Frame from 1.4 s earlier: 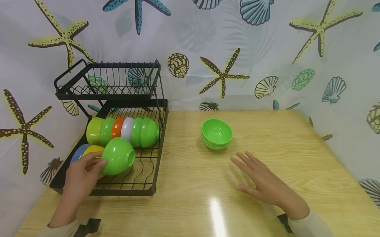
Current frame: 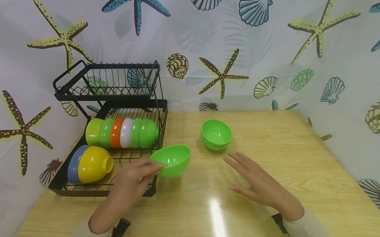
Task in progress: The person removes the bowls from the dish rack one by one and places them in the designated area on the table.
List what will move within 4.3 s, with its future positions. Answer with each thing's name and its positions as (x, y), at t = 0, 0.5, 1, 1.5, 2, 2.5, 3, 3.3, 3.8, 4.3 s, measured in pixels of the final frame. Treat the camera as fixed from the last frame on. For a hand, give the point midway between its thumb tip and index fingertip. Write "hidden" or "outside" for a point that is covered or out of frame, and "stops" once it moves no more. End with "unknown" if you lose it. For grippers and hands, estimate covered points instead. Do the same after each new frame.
green plastic bowl: (171, 160) (185, 161) (200, 169) (205, 174) (204, 174) (205, 166) (212, 138) (215, 128) (217, 131) (216, 131)
left hand: (164, 168) (175, 170) (189, 178) (194, 183) (194, 184) (194, 179) (183, 168) (177, 168) (175, 170) (174, 170)
right hand: (227, 170) (224, 172) (219, 180) (218, 185) (218, 185) (219, 177) (222, 151) (222, 141) stops

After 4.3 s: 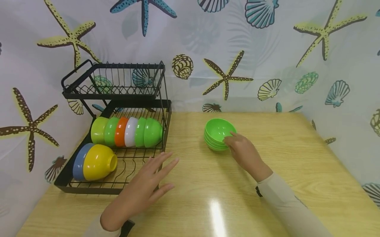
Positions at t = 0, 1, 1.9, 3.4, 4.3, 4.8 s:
yellow plastic bowl: (100, 163) (100, 163) (100, 163) (101, 161) (102, 162) (108, 159)
left hand: (178, 170) (159, 153) (110, 147) (99, 156) (99, 156) (104, 153)
right hand: (225, 142) (224, 148) (231, 161) (233, 166) (235, 168) (234, 169)

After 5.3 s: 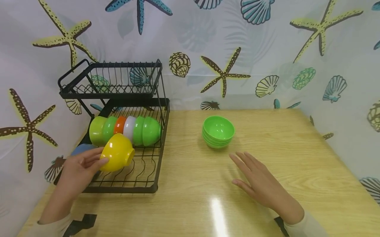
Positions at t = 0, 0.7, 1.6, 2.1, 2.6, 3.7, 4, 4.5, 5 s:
yellow plastic bowl: (117, 153) (157, 159) (195, 177) (202, 180) (204, 179) (250, 138) (256, 131) (252, 132) (250, 133)
left hand: (114, 151) (152, 164) (187, 187) (193, 191) (195, 191) (181, 175) (177, 175) (175, 172) (173, 173)
right hand: (231, 166) (228, 161) (213, 186) (216, 194) (217, 195) (254, 154) (257, 144) (253, 141) (251, 144)

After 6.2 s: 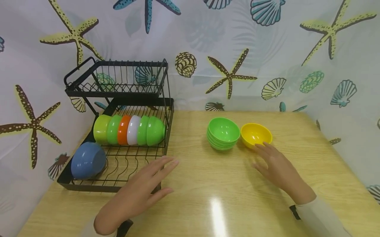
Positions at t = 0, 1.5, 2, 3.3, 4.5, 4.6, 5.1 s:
blue plastic bowl: (88, 161) (88, 161) (90, 160) (92, 160) (129, 152) (135, 152) (164, 155)
left hand: (178, 172) (97, 144) (86, 155) (88, 157) (122, 158) (128, 159) (155, 168)
right hand: (250, 155) (238, 178) stops

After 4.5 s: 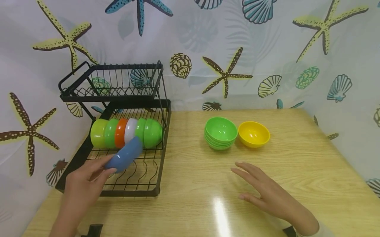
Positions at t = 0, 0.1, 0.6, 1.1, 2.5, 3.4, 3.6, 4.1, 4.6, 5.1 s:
blue plastic bowl: (125, 156) (130, 155) (158, 158) (184, 167) (207, 189) (247, 159) (269, 144) (290, 131) (289, 132) (289, 135)
left hand: (119, 161) (125, 162) (152, 171) (175, 182) (201, 208) (189, 179) (188, 180) (185, 182) stops

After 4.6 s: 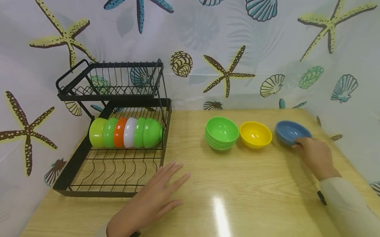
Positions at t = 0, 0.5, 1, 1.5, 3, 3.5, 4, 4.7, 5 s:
left hand: (187, 185) (187, 185) (186, 187) (186, 181) (151, 126) (149, 130) (147, 129) (143, 127) (141, 126)
right hand: (289, 143) (288, 148) (289, 148) (287, 147) (253, 177) (251, 180) (250, 183) (251, 186) (250, 187)

